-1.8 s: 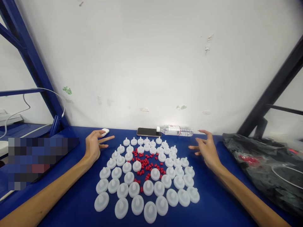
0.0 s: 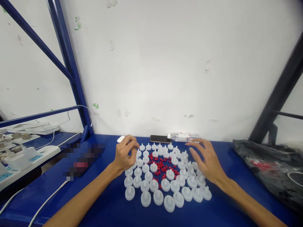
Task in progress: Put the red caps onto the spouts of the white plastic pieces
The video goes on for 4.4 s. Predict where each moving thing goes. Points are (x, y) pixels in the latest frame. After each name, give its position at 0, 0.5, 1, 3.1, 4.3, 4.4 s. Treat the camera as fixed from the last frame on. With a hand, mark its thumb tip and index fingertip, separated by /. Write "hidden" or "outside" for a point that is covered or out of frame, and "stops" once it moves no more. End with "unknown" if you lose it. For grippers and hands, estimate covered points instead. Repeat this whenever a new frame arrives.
white plastic spout piece: (130, 193) (130, 193) (130, 193) (140, 182) (161, 169) (161, 169)
left hand: (141, 147)/(141, 142) (146, 149)/(145, 144) (146, 150)/(145, 144) (135, 183)/(136, 177) (157, 173)/(160, 169) (156, 173)/(160, 169)
right hand: (191, 150)/(186, 146) (188, 154)/(184, 150) (184, 156)/(181, 153) (172, 158)/(171, 160) (169, 169)/(167, 168) (169, 169)/(167, 169)

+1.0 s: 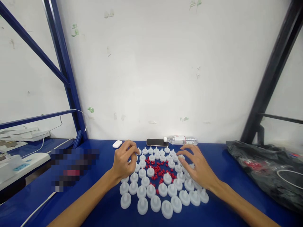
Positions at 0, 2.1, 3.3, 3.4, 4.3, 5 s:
white plastic spout piece: (125, 201) (138, 187) (159, 172) (159, 171) (182, 146) (200, 157)
left hand: (142, 153)/(141, 147) (132, 189)/(132, 182) (154, 177)/(157, 172) (153, 177)/(157, 172) (152, 169)/(152, 173) (153, 174)/(155, 179)
right hand: (181, 158)/(178, 156) (169, 161)/(168, 163) (166, 172)/(164, 171) (165, 172)/(164, 172) (179, 147)/(176, 145) (189, 147)/(188, 146)

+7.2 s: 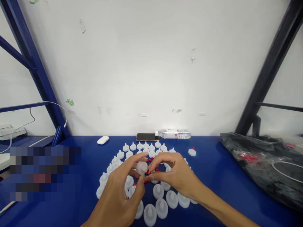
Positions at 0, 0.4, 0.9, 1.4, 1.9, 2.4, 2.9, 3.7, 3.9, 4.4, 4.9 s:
white plastic spout piece: (142, 168) (144, 172) (142, 179) (145, 177) (143, 180) (146, 173) (200, 161) (196, 163) stops
white plastic spout piece: (184, 163) (184, 163) (184, 163) (184, 163) (184, 163) (184, 163) (184, 163) (151, 179) (140, 173) (137, 171) (141, 171)
small red cap: (148, 172) hidden hidden hidden hidden (151, 172) (174, 165) (199, 158) stops
left hand: (144, 173)/(146, 153) (151, 178)/(148, 153) (152, 186)/(151, 158) (151, 189)/(152, 158) (154, 195)/(151, 195) (157, 188)/(154, 180) (144, 179)/(149, 182) (157, 188)/(156, 167) (149, 177)/(152, 171) (139, 173)/(141, 161) (144, 175)/(147, 162)
right hand: (146, 178)/(148, 174) (148, 179)/(143, 177) (147, 183)/(145, 190) (149, 185)/(147, 190) (149, 188)/(146, 190) (154, 176)/(153, 176) (203, 157)/(198, 155) (156, 175)/(156, 173) (156, 161)/(152, 167) (161, 172)/(163, 176) (153, 166)/(151, 169)

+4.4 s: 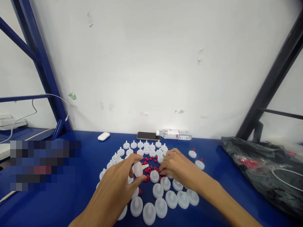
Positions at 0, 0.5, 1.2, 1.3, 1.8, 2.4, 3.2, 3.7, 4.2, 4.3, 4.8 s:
white plastic spout piece: (138, 169) (143, 169) (147, 173) (149, 175) (151, 177) (188, 152) (187, 162) stops
white plastic spout piece: (177, 165) (177, 165) (177, 165) (177, 165) (177, 165) (177, 165) (177, 165) (174, 156) (148, 172) stops
small red cap: hidden (155, 168) (157, 171) (159, 174) (160, 178) hidden hidden hidden hidden hidden hidden
left hand: (140, 171)/(143, 160) (145, 174)/(148, 160) (150, 177)/(153, 162) (151, 180)/(154, 163) (155, 181)/(156, 165) (143, 170)/(149, 170) (144, 172)/(150, 176) (147, 172)/(154, 168) (149, 176)/(154, 161) (148, 176)/(154, 160) (147, 175)/(154, 161)
right hand: (161, 171)/(163, 176) (155, 165)/(153, 168) (156, 173)/(154, 162) (159, 177)/(148, 155) (163, 177)/(143, 161) (182, 143)/(184, 148) (178, 151)/(182, 156) (174, 153)/(175, 156) (163, 162)/(160, 165) (166, 169)/(165, 172) (165, 173)/(164, 174)

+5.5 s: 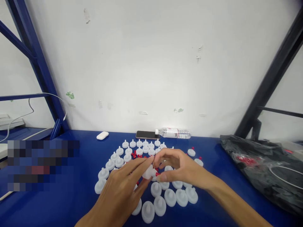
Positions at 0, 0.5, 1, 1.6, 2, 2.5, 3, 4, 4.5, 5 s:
white plastic spout piece: (149, 172) (152, 166) (152, 168) (191, 151) (186, 153) stops
white plastic spout piece: (188, 172) (188, 172) (188, 172) (188, 172) (188, 172) (186, 170) (154, 179) (147, 168) stops
small red cap: (157, 174) (156, 173) (156, 172) (171, 161) (179, 155) (186, 149) stops
left hand: (147, 174)/(154, 160) (151, 176)/(151, 156) (155, 174)/(155, 160) (147, 170)/(152, 173) (148, 171)/(153, 176) (149, 172)/(153, 176) (156, 184)/(160, 171) (147, 172)/(151, 159) (143, 170)/(149, 158) (137, 170)/(152, 159)
right hand: (158, 182)/(155, 167) (154, 182)/(146, 156) (153, 178)/(147, 158) (190, 143)/(188, 146) (188, 148)/(185, 148) (189, 164)/(190, 167) (160, 164)/(158, 169) (161, 177)/(160, 180) (158, 165)/(154, 157) (154, 170)/(152, 161)

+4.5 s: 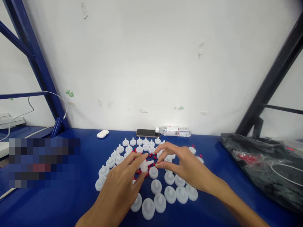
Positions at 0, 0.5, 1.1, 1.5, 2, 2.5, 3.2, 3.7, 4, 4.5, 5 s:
white plastic spout piece: (144, 166) (145, 167) (145, 166) (150, 168) (150, 170) (185, 157) (193, 163) (198, 167) (201, 170) stops
white plastic spout piece: (178, 169) (178, 169) (178, 169) (178, 169) (178, 169) (178, 169) (178, 170) (153, 168) (144, 160) stops
small red cap: (155, 164) (155, 166) (151, 167) hidden hidden hidden hidden hidden (202, 165) stops
left hand: (142, 168)/(149, 156) (137, 168)/(152, 157) (145, 169)/(152, 154) (156, 173)/(157, 155) (159, 175)/(159, 156) (141, 168)/(149, 168) (147, 172)/(156, 171) (150, 174)/(155, 162) (142, 164)/(146, 153) stops
right hand: (158, 163)/(154, 155) (153, 168)/(152, 159) (151, 167)/(150, 167) (151, 176)/(142, 159) (150, 175)/(142, 163) (179, 148)/(182, 153) (177, 167)/(178, 169) (160, 158)/(158, 166) (160, 164)/(159, 169) (159, 168)/(156, 172) (160, 168)/(160, 173)

